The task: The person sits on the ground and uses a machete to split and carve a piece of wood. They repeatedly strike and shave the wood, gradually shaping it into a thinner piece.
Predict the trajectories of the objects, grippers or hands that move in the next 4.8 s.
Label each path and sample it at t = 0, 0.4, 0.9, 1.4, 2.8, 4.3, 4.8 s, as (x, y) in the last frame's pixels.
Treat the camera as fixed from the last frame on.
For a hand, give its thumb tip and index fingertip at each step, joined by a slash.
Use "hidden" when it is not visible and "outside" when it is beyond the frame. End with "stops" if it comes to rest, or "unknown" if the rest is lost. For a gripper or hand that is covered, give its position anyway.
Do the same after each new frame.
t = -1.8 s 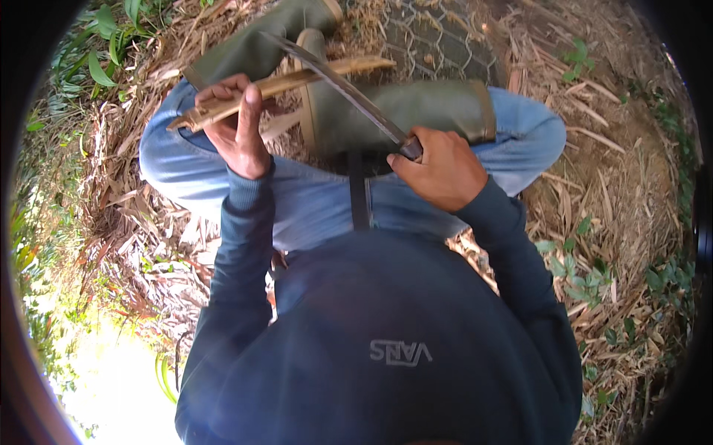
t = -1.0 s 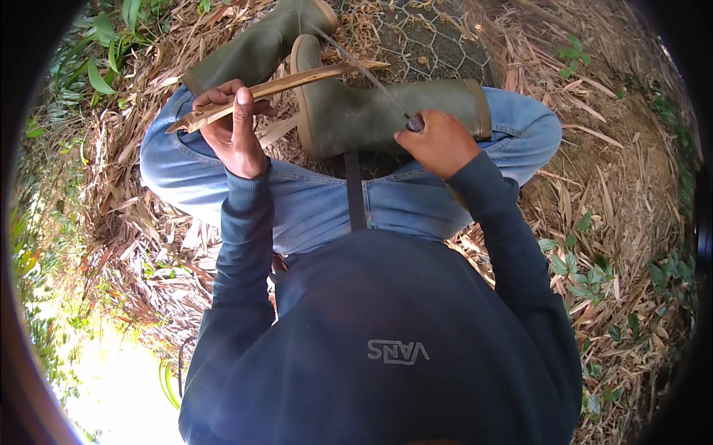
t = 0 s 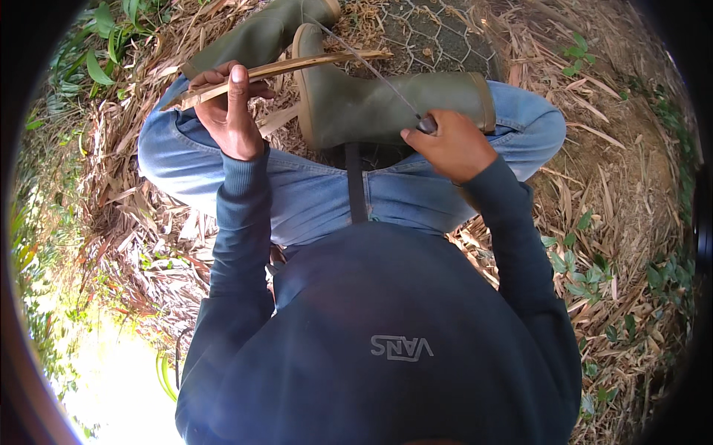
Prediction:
machete with wooden handle: (390, 86) (408, 87) (370, 80) (344, 99) (369, 88) (375, 89) (385, 82)
left hand: (236, 73)/(221, 76) (231, 69)/(219, 75) (228, 63)/(222, 69) (225, 69)/(224, 76) (225, 63)/(226, 70) (234, 78)/(228, 85) (231, 75)/(228, 83)
right hand: (405, 130)/(429, 137) (412, 118)/(437, 131) (376, 130)/(399, 128) (367, 144)/(393, 146) (384, 128)/(412, 139) (387, 134)/(408, 143) (390, 121)/(420, 132)

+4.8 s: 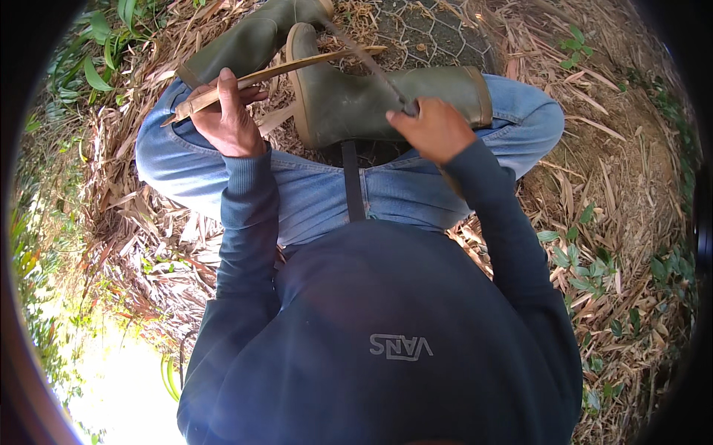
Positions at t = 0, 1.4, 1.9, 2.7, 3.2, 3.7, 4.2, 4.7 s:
machete with wooden handle: (382, 77) (359, 102) (379, 82) (399, 88) (393, 80) (360, 87) (372, 80) (361, 91)
left hand: (226, 73)/(224, 82) (235, 72)/(218, 74) (238, 68)/(216, 72) (234, 64)/(219, 67) (230, 55)/(218, 61) (227, 62)/(230, 68) stops
right hand: (388, 116)/(419, 126) (381, 147)/(411, 150) (388, 123)/(416, 135) (397, 115)/(425, 136) (401, 117)/(425, 139) (375, 136)/(407, 142) (377, 125)/(403, 134) (374, 127)/(397, 140)

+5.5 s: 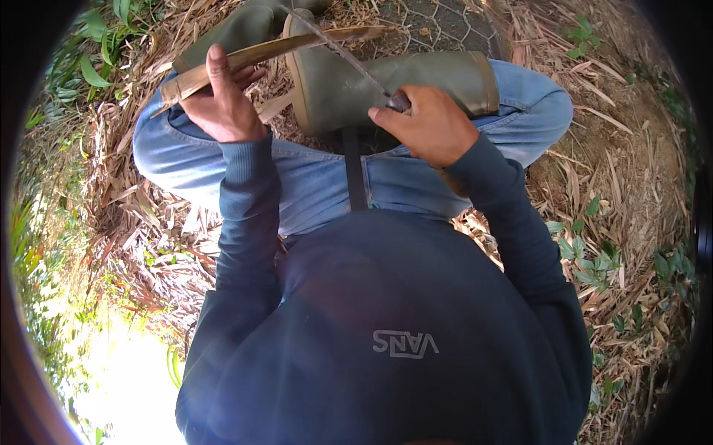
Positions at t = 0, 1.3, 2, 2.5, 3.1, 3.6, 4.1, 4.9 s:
machete with wooden handle: (361, 69) (336, 84) (366, 66) (392, 68) (385, 68) (376, 73) (373, 75) (388, 63)
left hand: (218, 51)/(216, 58) (217, 52)/(208, 58) (210, 56)/(217, 65) (211, 47)/(213, 55) (229, 60)/(213, 66) (223, 61)/(211, 66) (220, 54)/(216, 61) (220, 43)/(220, 55)
right hand: (377, 111)/(405, 119) (355, 134)/(385, 142) (372, 102)/(400, 120) (397, 101)/(418, 126) (391, 104)/(414, 125) (386, 109)/(418, 123) (383, 109)/(417, 125) (393, 95)/(420, 117)

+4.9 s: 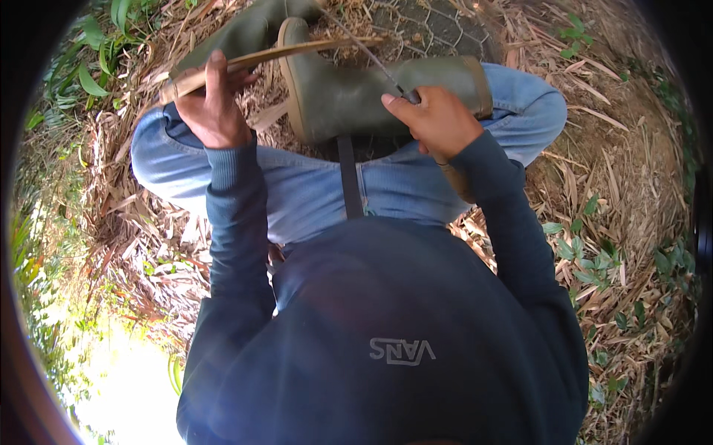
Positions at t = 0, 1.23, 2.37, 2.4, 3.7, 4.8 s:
machete with wooden handle: (381, 67) (378, 67) (381, 68) (386, 66) (351, 77) (339, 84)
left hand: (214, 51)/(215, 63) (218, 70)/(201, 70) (217, 64)/(200, 67) (217, 64)/(200, 67) (223, 74)/(203, 72) (234, 77)/(207, 75)
right hand: (386, 98)/(414, 119) (379, 107)/(410, 122) (387, 103)/(413, 131) (388, 98)/(414, 127) (362, 117)/(397, 131) (360, 133)/(393, 139)

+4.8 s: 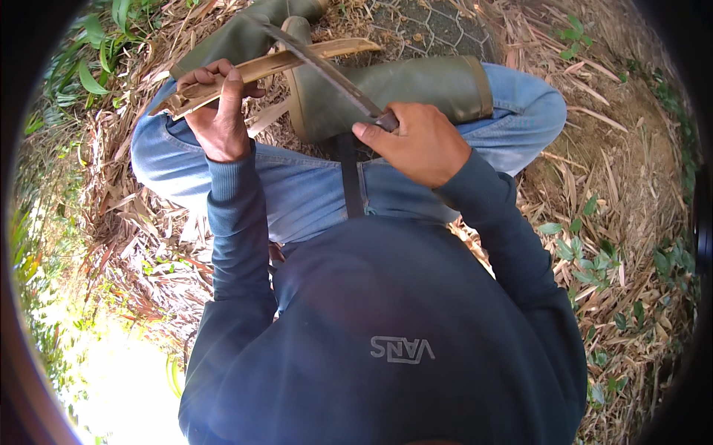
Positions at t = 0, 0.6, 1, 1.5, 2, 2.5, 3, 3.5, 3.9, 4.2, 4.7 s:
machete with wooden handle: (340, 82) (335, 89) (359, 69) (364, 79) (360, 79) (368, 70) (374, 64) (384, 61) (355, 80) (374, 64) (380, 75)
left hand: (234, 73)/(207, 72) (239, 77)/(211, 77) (240, 76)/(209, 78) (229, 72)/(208, 73) (232, 67)/(205, 69) (230, 67)/(205, 69) (231, 72)/(206, 73) (231, 68)/(206, 69) (217, 61)/(212, 68) (214, 66)/(220, 70) (210, 61)/(214, 64)
right hand: (360, 131)/(394, 138) (359, 131)/(398, 138) (369, 110)/(403, 124) (374, 111)/(407, 124) (373, 119)/(404, 127) (375, 107)/(412, 124) (381, 97)/(418, 118) (388, 92)/(417, 120) (363, 113)/(402, 124) (376, 98)/(408, 116) (389, 110)/(420, 122)

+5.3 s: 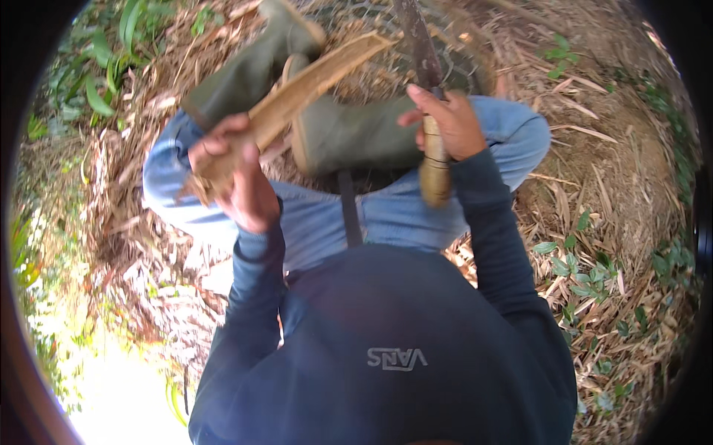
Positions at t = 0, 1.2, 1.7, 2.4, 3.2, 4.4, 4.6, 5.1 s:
machete with wooden handle: (424, 56) (261, 1) (445, 48) (291, 136) (322, 97) (292, 124) (309, 115) (311, 125)
split bamboo piece: (284, 106) outside (297, 64) (256, 122) (264, 126) (259, 125) (261, 127) (260, 132)
left hand: (245, 149)/(222, 139) (308, 34)/(285, 4) (274, 65)/(266, 53) (217, 132)/(203, 125) (231, 136)/(209, 134) (220, 140)/(199, 136) (225, 142)/(204, 137) (231, 139)/(202, 135)
right hand: (412, 85)/(411, 109) (373, 69)/(400, 28) (425, 130)/(430, 130) (325, 185)/(357, 180) (338, 137)/(370, 148) (333, 172)/(354, 165) (340, 162)/(360, 159) (349, 164)/(370, 160)

